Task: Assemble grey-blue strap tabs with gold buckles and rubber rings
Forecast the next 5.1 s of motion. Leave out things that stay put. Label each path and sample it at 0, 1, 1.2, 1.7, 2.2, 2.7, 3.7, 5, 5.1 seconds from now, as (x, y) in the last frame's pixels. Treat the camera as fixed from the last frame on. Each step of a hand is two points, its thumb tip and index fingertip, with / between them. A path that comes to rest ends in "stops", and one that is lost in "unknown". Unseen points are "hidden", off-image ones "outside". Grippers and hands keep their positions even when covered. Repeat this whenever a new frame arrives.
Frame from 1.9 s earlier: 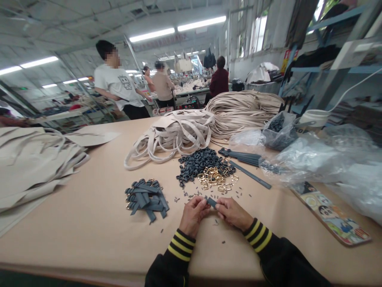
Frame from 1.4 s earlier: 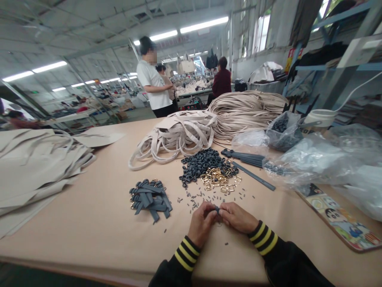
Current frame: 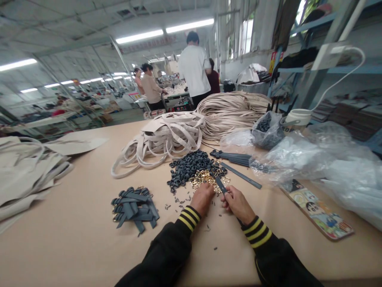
grey-blue strap tab: (224, 191) (209, 215) (208, 212) (205, 209) (202, 214) (199, 212) (200, 214) (202, 233) (202, 233)
gold buckle: (212, 187) (202, 212) (207, 212) (208, 208) (206, 217) (204, 216) (206, 217) (202, 231) (202, 230)
left hand: (214, 192)/(214, 197) (203, 208)/(207, 206) (210, 211)/(208, 208) (209, 214)/(210, 214) (206, 214)/(207, 217) (205, 211)/(204, 215) (205, 213)/(203, 217) (201, 228)/(202, 229) (200, 228)/(201, 230)
right hand: (224, 192)/(222, 192) (211, 216)/(207, 218) (210, 216)/(211, 218) (207, 211)/(212, 212) (207, 215)/(209, 218) (206, 216)/(207, 217) (209, 216)/(210, 217) (203, 229)/(211, 236) (203, 230)/(209, 239)

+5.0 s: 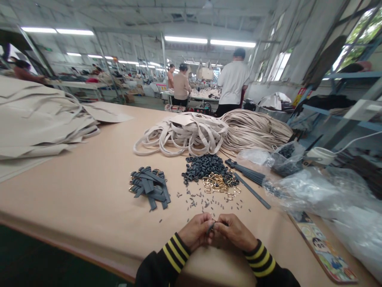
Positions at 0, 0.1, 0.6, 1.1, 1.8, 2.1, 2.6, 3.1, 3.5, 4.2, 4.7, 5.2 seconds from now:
grey-blue strap tab: (213, 227) (212, 227) (211, 219) (207, 212) (209, 214) (214, 212) (219, 211) (221, 212) (221, 216) (221, 226) (221, 228) (218, 233)
gold buckle: (213, 225) (213, 224) (207, 217) (206, 215) (204, 213) (204, 212) (204, 213) (204, 215) (204, 216) (206, 221) (208, 225) hidden
grey-blue rubber ring: hidden hidden hidden (191, 180) (200, 184) (215, 212) (214, 212) (210, 215) (219, 216) (221, 226) (220, 228) (218, 233)
left hand: (215, 221)/(212, 224) (214, 221)/(211, 224) (210, 211)/(207, 214) (203, 209)/(202, 215) (203, 210)/(202, 216) (206, 208)/(205, 215) (208, 208)/(206, 216) (207, 210)/(208, 220) (212, 215)/(209, 220) (215, 223)/(212, 224) (215, 225)/(213, 228) (215, 232)/(214, 235)
right hand: (214, 224)/(219, 233) (215, 224)/(217, 235) (210, 217)/(215, 228) (191, 181)/(194, 187) (201, 188)/(201, 190) (216, 216)/(218, 217) (213, 216)/(215, 215) (208, 217)/(207, 216) (225, 216)/(221, 203) (225, 229)/(227, 237) (223, 229)/(227, 240) (219, 234)/(223, 244)

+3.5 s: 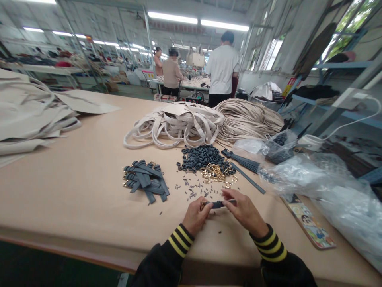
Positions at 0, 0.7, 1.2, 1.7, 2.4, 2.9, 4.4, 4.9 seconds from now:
grey-blue strap tab: (222, 204) (222, 213) (223, 215) (221, 220) (206, 206) (147, 171) (150, 169) (150, 169)
grey-blue strap tab: (248, 177) (248, 177) (248, 177) (248, 177) (248, 177) (244, 173) (221, 205) (221, 205)
gold buckle: (204, 205) (207, 209) (209, 213) hidden hidden hidden hidden hidden
grey-blue rubber ring: (219, 204) (221, 213) (220, 214) (219, 219) hidden hidden hidden hidden
left hand: (213, 203)/(209, 209) (216, 210)/(213, 212) (215, 212)/(213, 215) (216, 219)/(215, 222) (192, 193)/(192, 197) (135, 160)/(135, 160) (209, 194)/(210, 200) (210, 193)/(210, 200)
right hand: (225, 203)/(220, 192) (225, 216)/(228, 223) (224, 216)/(227, 225) (220, 220)/(224, 228) (214, 197)/(215, 201) (246, 176)/(245, 177) (221, 207)/(218, 207) (220, 206)/(218, 211)

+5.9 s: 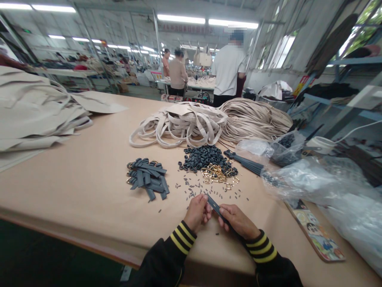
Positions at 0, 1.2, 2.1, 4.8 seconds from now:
grey-blue strap tab: (221, 213) (227, 206) (230, 188) hidden
left hand: (210, 195)/(209, 202) (213, 196)/(210, 193) (196, 169)/(197, 171) unknown
right hand: (219, 208)/(215, 219) (227, 190)/(228, 189) (226, 186)/(225, 192) unknown

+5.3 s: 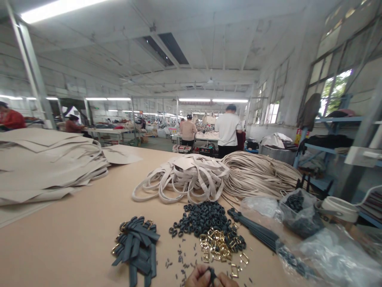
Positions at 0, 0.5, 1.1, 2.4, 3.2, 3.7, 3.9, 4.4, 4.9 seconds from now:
grey-blue strap tab: hidden outside (223, 280) (230, 282) (228, 286) outside outside outside (215, 279)
gold buckle: hidden hidden hidden (217, 280) (217, 285) (210, 261) (207, 265) (209, 278) (220, 285)
grey-blue rubber ring: hidden (208, 284) (221, 277) hidden hidden hidden hidden hidden hidden

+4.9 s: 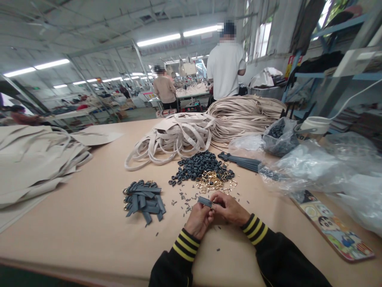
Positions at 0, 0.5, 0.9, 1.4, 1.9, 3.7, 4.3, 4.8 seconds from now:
grey-blue strap tab: (208, 203) (204, 202) (205, 203) (205, 203) (206, 212) hidden (204, 216) (211, 209)
gold buckle: (212, 205) (208, 204) (210, 205) (212, 207) (209, 212) hidden hidden hidden
grey-blue rubber ring: hidden hidden hidden hidden hidden hidden (182, 188) (211, 208)
left hand: (215, 204)/(213, 204) (206, 201)/(206, 204) (210, 204)/(210, 206) (210, 203)/(206, 204) (207, 208)/(207, 210) unknown
right hand: (213, 207)/(211, 204) (212, 205)/(209, 208) (213, 204)/(212, 207) (212, 205)/(216, 203) (211, 212)/(214, 212) (178, 183)/(178, 184) (187, 192)/(187, 190) (211, 208)/(212, 208)

